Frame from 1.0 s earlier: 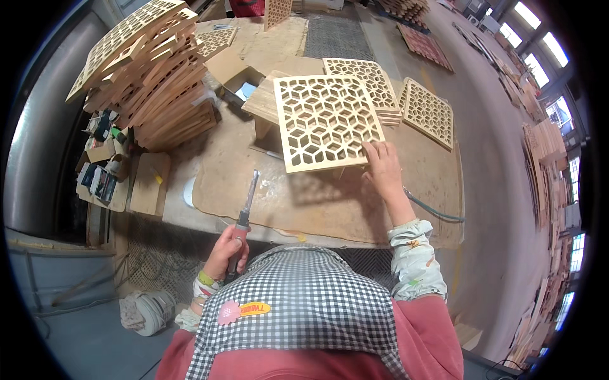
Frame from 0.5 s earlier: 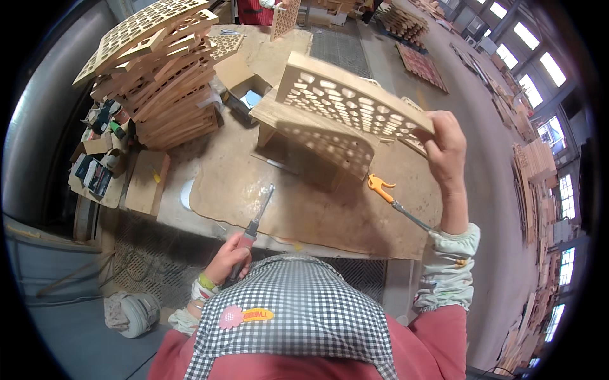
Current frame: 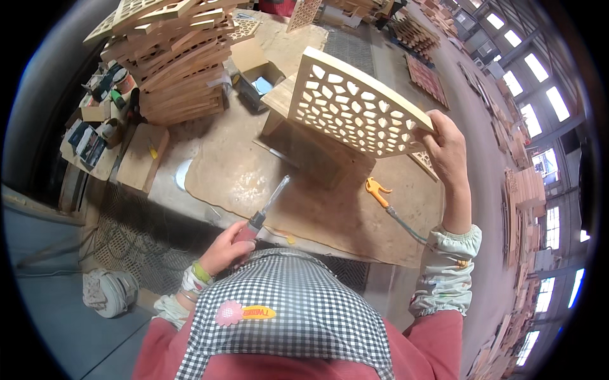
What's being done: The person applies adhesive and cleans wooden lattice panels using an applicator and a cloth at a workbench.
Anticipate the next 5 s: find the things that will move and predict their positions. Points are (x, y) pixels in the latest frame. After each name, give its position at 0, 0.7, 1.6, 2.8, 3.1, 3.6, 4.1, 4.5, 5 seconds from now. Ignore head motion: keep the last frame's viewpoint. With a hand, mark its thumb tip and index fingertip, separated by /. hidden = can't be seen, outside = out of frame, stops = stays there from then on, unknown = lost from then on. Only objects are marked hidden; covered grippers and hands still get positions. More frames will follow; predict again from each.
wooden lattice panel: (358, 110) (348, 113) (348, 104) (349, 102) (347, 103) (348, 102) (348, 100) (347, 102) (346, 104)
red and gray narrow belt sander tool: (257, 220) (284, 210) (334, 152) (339, 152) (342, 144) (344, 145) (339, 175) (344, 155) (351, 149)
left hand: (253, 245)/(256, 227) (280, 233)/(282, 219) (334, 152)/(335, 168) (332, 156)/(340, 174) (338, 148)/(344, 166) (341, 149)/(342, 166) (335, 190)/(331, 182) (340, 178)/(329, 160) (347, 172)/(334, 161)
right hand: (423, 133)/(423, 122) (408, 130)/(421, 131) (408, 116)/(421, 123) (403, 111)/(415, 118) (401, 111)/(414, 119) (401, 111)/(412, 118) (398, 104)/(411, 116) (388, 102)/(409, 119) (385, 102)/(406, 120)

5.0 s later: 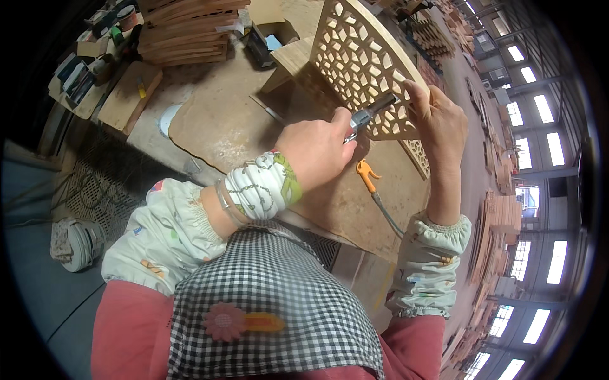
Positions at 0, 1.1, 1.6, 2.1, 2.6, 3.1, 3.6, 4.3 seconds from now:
wooden lattice panel: (364, 72) (364, 69) (365, 73) (368, 76) (365, 76) (370, 75) (378, 60) (376, 60)
red and gray narrow belt sander tool: (359, 120) (369, 110) (364, 116) (342, 140) (355, 129) (341, 140) (328, 130) (396, 100)
left hand: (349, 143)/(338, 128) (356, 136)/(344, 119) (353, 140)/(341, 122) (332, 164)/(320, 147) (343, 155)/(331, 138) (333, 162)/(328, 143) (322, 177)/(323, 129) (398, 129)/(384, 99)
right hand: (408, 80)/(421, 106) (407, 83)/(421, 107) (413, 84)/(424, 110) (423, 87)/(424, 107) (420, 89)/(422, 110) (423, 88)/(426, 113) (432, 91)/(435, 80) (428, 91)/(432, 77)

